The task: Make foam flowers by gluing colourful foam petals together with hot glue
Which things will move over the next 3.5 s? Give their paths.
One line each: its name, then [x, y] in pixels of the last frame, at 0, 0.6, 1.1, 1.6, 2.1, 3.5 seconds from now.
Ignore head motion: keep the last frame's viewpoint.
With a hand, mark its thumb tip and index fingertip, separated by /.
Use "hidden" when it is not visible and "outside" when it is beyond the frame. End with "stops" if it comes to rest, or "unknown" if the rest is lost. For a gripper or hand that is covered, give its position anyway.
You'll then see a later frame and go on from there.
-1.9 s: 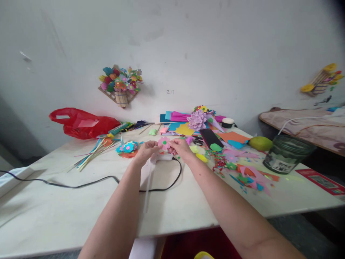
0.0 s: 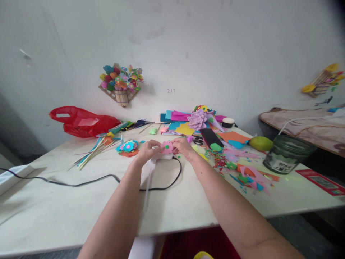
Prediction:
pink foam flower with green centre: [167, 147] [166, 147] [165, 145] [142, 137] hidden [136, 147]
pink foam flower cutout: [175, 149] [175, 149] [175, 149] [175, 149] [175, 149] [167, 143]
left hand: [163, 148]/[162, 149] [162, 147]/[162, 149] [161, 144]/[159, 147] [139, 139]/[140, 140] [141, 141]/[140, 140] [162, 143]/[161, 144]
right hand: [171, 145]/[168, 146] [171, 143]/[170, 145] [170, 143]/[170, 147] [183, 142]/[183, 143] [181, 150]/[181, 150] [169, 142]/[170, 146]

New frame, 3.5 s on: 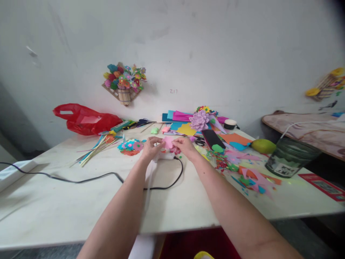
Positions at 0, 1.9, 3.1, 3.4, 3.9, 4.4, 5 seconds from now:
white hot glue gun: [162, 156] [191, 128] [175, 138] stops
pink foam flower cutout: [169, 142] [159, 138] [159, 141] stops
left hand: [165, 143]/[163, 144] [157, 140]/[156, 141] stops
right hand: [171, 142]/[172, 146] [187, 137]/[187, 136] [173, 145]/[176, 145] [173, 145]/[175, 147] [173, 145]/[174, 146] [173, 145]/[175, 145] [173, 145]/[177, 147]

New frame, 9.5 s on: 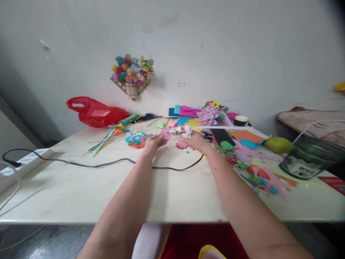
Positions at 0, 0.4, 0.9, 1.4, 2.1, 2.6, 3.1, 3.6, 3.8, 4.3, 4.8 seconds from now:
white hot glue gun: [183, 131] [184, 131] [184, 130] [181, 133] [165, 149] [168, 152] stops
pink foam flower cutout: [166, 134] [166, 134] [166, 133] [157, 127] [161, 127] [164, 129] [165, 130] [167, 131] [170, 132] [174, 137] [174, 138]
left hand: [164, 136]/[164, 135] [163, 136]/[164, 135] [164, 135]/[164, 135] [154, 132]/[154, 131] [157, 131]/[157, 131] [160, 133]/[160, 132] [161, 133]/[162, 133] [163, 134]/[164, 134] [166, 135]/[166, 135] [169, 137]/[170, 138] [170, 138]/[170, 139]
right hand: [180, 138]/[181, 138] [180, 138]/[182, 138] [181, 137]/[184, 140] [180, 139]/[181, 136] [170, 154]/[167, 147] [185, 143]/[187, 145] [184, 152]/[188, 150] [185, 143]/[185, 145] [183, 137]/[182, 136] [179, 133]/[179, 134] [176, 136]/[174, 134]

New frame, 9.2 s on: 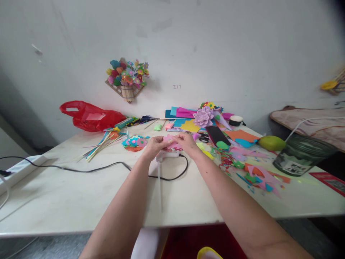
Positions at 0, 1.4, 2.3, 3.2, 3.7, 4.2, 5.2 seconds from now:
left hand: [171, 141]/[170, 143] [170, 137]/[168, 144] [169, 136]/[167, 143] [166, 134]/[164, 141] [166, 134]/[165, 141] [167, 135]/[166, 142] [170, 137]/[168, 144]
right hand: [172, 137]/[175, 142] [171, 138]/[178, 143] [176, 132]/[176, 139] [187, 136]/[187, 141] [184, 133]/[183, 137] [176, 135]/[179, 142] unknown

